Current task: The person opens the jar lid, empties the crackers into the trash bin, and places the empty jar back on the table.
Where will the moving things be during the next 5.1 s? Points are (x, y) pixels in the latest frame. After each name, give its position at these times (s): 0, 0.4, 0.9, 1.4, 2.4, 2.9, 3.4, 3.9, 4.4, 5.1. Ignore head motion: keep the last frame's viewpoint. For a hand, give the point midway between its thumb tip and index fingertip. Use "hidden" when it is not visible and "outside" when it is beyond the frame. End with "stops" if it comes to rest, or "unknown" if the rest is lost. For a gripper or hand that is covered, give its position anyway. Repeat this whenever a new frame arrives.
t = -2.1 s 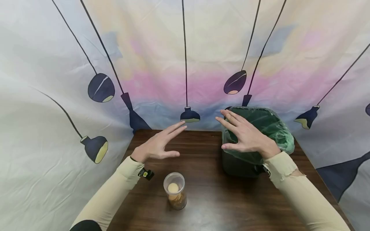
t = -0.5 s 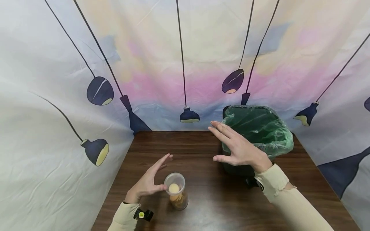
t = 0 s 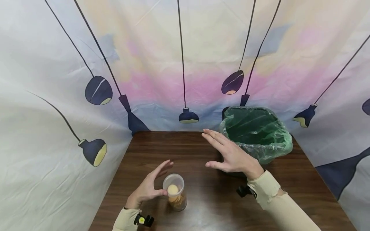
left hand: (164, 177) (165, 181) (169, 187) (170, 189) stops
right hand: (200, 150) (197, 155) (191, 159) (190, 161) (184, 166) (180, 168) (176, 170) (175, 172) stops

